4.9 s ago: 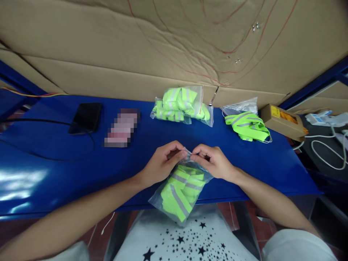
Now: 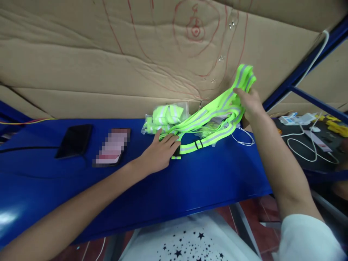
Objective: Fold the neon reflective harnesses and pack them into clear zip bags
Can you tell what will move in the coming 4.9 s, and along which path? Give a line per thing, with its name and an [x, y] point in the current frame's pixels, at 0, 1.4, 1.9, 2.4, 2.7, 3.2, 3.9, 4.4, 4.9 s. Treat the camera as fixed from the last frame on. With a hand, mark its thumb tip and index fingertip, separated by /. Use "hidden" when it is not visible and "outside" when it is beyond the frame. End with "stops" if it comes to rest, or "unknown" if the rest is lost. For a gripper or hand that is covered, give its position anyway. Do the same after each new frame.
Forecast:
neon reflective harness with black buckle: [213, 120] hidden hidden [196, 181] [179, 180] [182, 183] [186, 188] [182, 172] [178, 161]

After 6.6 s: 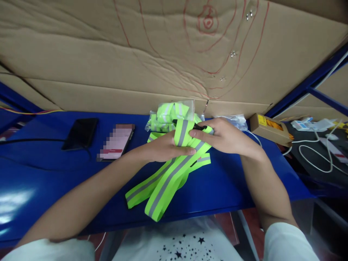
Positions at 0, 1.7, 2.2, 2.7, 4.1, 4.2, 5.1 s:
neon reflective harness with black buckle: [177, 163] [186, 148] [195, 144] [186, 145] [182, 146] [181, 145] [200, 137]
left hand: [199, 152]/[199, 146] [202, 154]/[202, 156] [200, 167]/[205, 170] [200, 158]/[202, 160] [199, 149]/[203, 150] [200, 146]/[203, 148] [208, 149]/[218, 146]
right hand: [189, 134]/[196, 138] [183, 134]/[180, 120] [198, 111]/[191, 116] unknown

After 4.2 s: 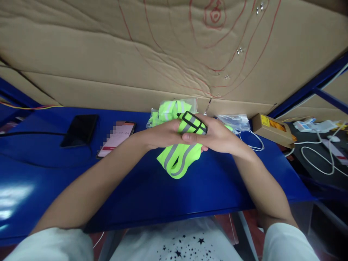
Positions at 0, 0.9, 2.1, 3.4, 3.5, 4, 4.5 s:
neon reflective harness with black buckle: [184, 145] [203, 138] [190, 139] [195, 120] [195, 122] [163, 138] [183, 162]
clear zip bag: [235, 123] [235, 123] [235, 123] [235, 123] [235, 123] [240, 122] [191, 127]
left hand: [204, 147]/[206, 149] [212, 151]/[222, 147] [200, 155]/[199, 156] [192, 107]/[195, 105] [201, 119]/[196, 110] [167, 136]/[164, 130] [184, 166]/[184, 152]
right hand: [183, 142]/[185, 128] [200, 116]/[198, 99] [185, 139]/[188, 123] [203, 114]/[194, 107] [203, 117]/[190, 113] [210, 116]/[214, 120] [198, 144]/[196, 146]

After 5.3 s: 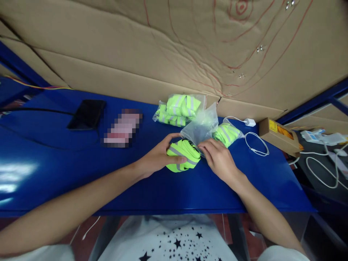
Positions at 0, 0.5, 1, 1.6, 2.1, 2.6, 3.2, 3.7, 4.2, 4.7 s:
neon reflective harness with black buckle: [183, 156] [182, 156] [181, 154] [183, 144] [187, 145] [188, 139] [185, 131] [193, 146] [185, 176] [174, 169]
clear zip bag: [200, 126] [200, 130] [198, 123] [194, 116] [186, 117] [187, 128] [186, 134] [193, 149] [184, 171] [174, 162]
left hand: [189, 160]/[184, 137] [188, 159]/[188, 147] [189, 154]/[180, 144] [185, 144]/[177, 130] [186, 144]/[181, 134] [191, 151]/[189, 140] [186, 142]/[194, 147] [175, 137]/[196, 167] [190, 156]/[192, 152] [182, 138]/[186, 143]
right hand: [201, 148]/[197, 148] [201, 147]/[198, 149] [197, 158]/[186, 154] [181, 164]/[182, 147] [188, 154]/[186, 152] [187, 154]/[187, 155] [190, 160]/[183, 141] [200, 166]/[204, 144] [203, 153]/[197, 148] [201, 149]/[202, 152]

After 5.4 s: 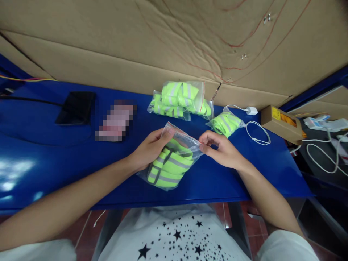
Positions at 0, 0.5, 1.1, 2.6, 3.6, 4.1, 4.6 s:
neon reflective harness with black buckle: [170, 164] [170, 165] [171, 170] [173, 179] [249, 113] [243, 114] [238, 114]
clear zip bag: [171, 157] [171, 159] [172, 164] [172, 175] [251, 112] [244, 113] [239, 114]
left hand: [178, 128]/[184, 136] [176, 128]/[182, 133] [179, 129]/[184, 135] [186, 147]/[185, 147] [180, 134]/[183, 136] [185, 149]/[188, 148] [189, 169]/[191, 169]
right hand: [199, 147]/[202, 148] [199, 148]/[202, 148] [194, 147]/[196, 149] [186, 151]/[188, 150] [289, 92]/[260, 102] unknown

